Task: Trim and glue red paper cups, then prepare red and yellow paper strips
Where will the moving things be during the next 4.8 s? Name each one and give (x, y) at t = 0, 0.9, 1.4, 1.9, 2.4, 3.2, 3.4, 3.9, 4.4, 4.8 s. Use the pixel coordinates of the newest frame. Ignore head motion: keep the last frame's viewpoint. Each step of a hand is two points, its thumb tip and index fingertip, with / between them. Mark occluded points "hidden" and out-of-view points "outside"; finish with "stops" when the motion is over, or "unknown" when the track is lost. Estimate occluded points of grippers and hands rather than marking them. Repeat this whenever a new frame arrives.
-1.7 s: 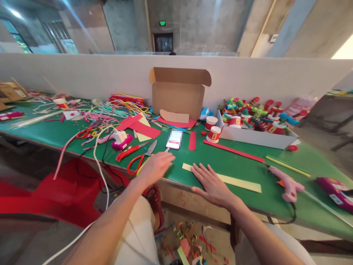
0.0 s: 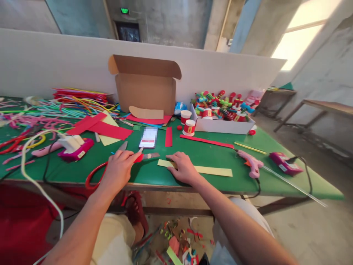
red-handled knife: (140, 158) (140, 160) (142, 162) (142, 164) (154, 168) (151, 170) stops
yellow paper strip: (195, 169) (196, 168) (196, 168) (195, 168) (203, 169) (204, 170) (204, 170) (204, 169) stops
left hand: (130, 161)/(142, 153) (129, 164)/(143, 157) (131, 165)/(145, 158) (130, 167)/(146, 162) (142, 169)/(157, 164) (135, 172)/(152, 167) (135, 172)/(152, 167) (140, 174)/(156, 167) stops
right hand: (168, 168)/(166, 159) (168, 167)/(166, 160) (169, 166)/(167, 163) (172, 162)/(162, 161) (179, 166)/(170, 163) (178, 167)/(170, 167) (178, 167)/(169, 168) (178, 166)/(170, 166) (184, 166)/(176, 166) (183, 167)/(176, 166)

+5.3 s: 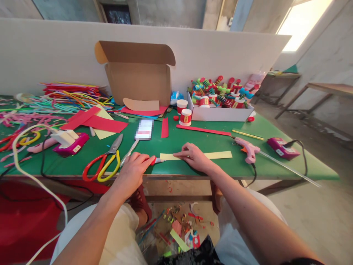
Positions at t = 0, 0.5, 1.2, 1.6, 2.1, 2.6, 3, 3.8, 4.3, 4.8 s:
red-handled knife: (153, 161) (155, 161) (155, 163) (156, 164) (161, 163) (159, 163) (161, 163) (163, 166) (171, 165) (170, 166)
yellow paper strip: (196, 156) (196, 155) (195, 161) (195, 162) (195, 161) (192, 163) stops
left hand: (139, 166)/(155, 158) (141, 168)/(158, 158) (141, 168)/(157, 159) (142, 169)/(159, 161) (146, 169)/(163, 161) (145, 166)/(162, 161) (147, 167)/(165, 161) (151, 168)/(168, 163) (158, 169)/(174, 163) (158, 168)/(174, 164)
right hand: (179, 156)/(172, 155) (179, 156)/(172, 155) (182, 158)/(174, 157) (182, 157)/(174, 157) (184, 157)/(174, 157) (180, 158)/(173, 156) (185, 160)/(178, 158) (189, 158)/(178, 158) (189, 158)/(177, 158) (197, 162)/(188, 162)

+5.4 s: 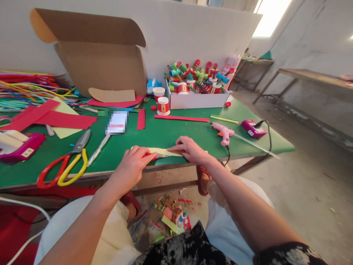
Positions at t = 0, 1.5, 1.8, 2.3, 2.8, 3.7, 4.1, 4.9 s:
red-handled knife: (154, 158) (166, 157) (162, 154) (159, 153) (166, 154) (170, 155) (177, 155) (177, 157)
yellow paper strip: (171, 153) (165, 153) (162, 149) (160, 148) (160, 149) (161, 148) (158, 152) (157, 153)
left hand: (139, 161)/(157, 155) (151, 163)/(168, 156) (148, 159)/(164, 153) (145, 158)/(161, 152) (152, 158)/(168, 152) (156, 158)/(172, 153) (160, 158)/(176, 152) (160, 162)/(176, 155)
right hand: (177, 149)/(166, 150) (184, 149)/(174, 150) (176, 146)/(168, 146) (185, 148)/(179, 147) (184, 148)/(178, 149) (193, 149)/(186, 149) stops

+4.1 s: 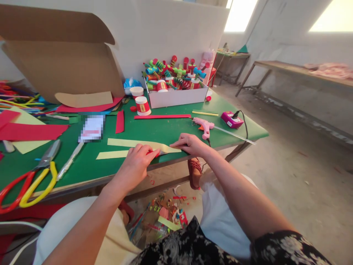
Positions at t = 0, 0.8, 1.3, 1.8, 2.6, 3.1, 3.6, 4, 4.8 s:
red-handled knife: (156, 154) (156, 156) (157, 157) (153, 155) (158, 154) (158, 165) (1, 171) outside outside
yellow paper strip: (140, 153) (139, 155) (138, 157) (142, 149) (142, 149) (140, 148) (138, 146) (137, 141) (154, 128)
yellow paper strip: (145, 145) (145, 146) (143, 148) (145, 144) (145, 144) (143, 145) (143, 142) (142, 139) (143, 132)
left hand: (141, 160)/(158, 151) (142, 163)/(159, 154) (144, 163)/(160, 155) (138, 162)/(157, 153) (144, 160)/(163, 154) (145, 165)/(165, 162) (3, 164)/(15, 159) (126, 147)/(133, 149) (105, 130)/(115, 133)
right hand: (175, 146)/(168, 147) (176, 147)/(168, 148) (176, 146)/(168, 147) (175, 149)/(169, 149) (176, 148)/(169, 150) (176, 149)/(170, 150) (159, 147)/(157, 138) (154, 142)/(152, 136) (160, 125)/(159, 131)

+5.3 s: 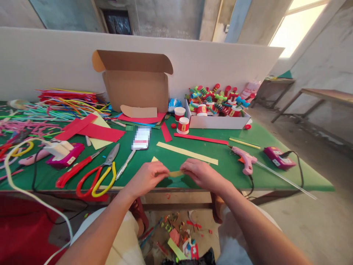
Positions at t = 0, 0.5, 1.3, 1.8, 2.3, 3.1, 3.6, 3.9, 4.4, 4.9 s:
left hand: (169, 172)/(170, 176) (161, 180)/(164, 181) (164, 175)/(162, 181) (164, 176)/(161, 181) (164, 176)/(161, 180) (168, 177)/(171, 181) (168, 177)/(171, 181) (169, 178)/(172, 181) (164, 187)/(174, 184) (166, 184)/(181, 180)
right hand: (185, 169)/(180, 173) (182, 177)/(178, 175) (179, 177)/(181, 181) (181, 177)/(183, 181) (181, 176)/(184, 181) (182, 178)/(184, 180) (202, 175)/(199, 176) (204, 176)/(203, 181) (202, 181)/(201, 184) (205, 186)/(206, 190)

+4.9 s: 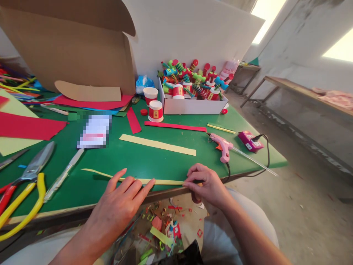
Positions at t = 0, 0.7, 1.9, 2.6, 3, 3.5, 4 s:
left hand: (133, 191)/(153, 180) (132, 192)/(152, 178) (130, 198)/(152, 180) (129, 191)/(151, 180) (129, 192)/(152, 179) (129, 192)/(153, 180) (148, 189)/(159, 179)
right hand: (182, 182)/(184, 187) (184, 169)/(184, 174) (187, 174)/(191, 180) (149, 215)/(150, 184) (146, 216)/(153, 180) (161, 202)/(163, 177) (151, 188)/(146, 160)

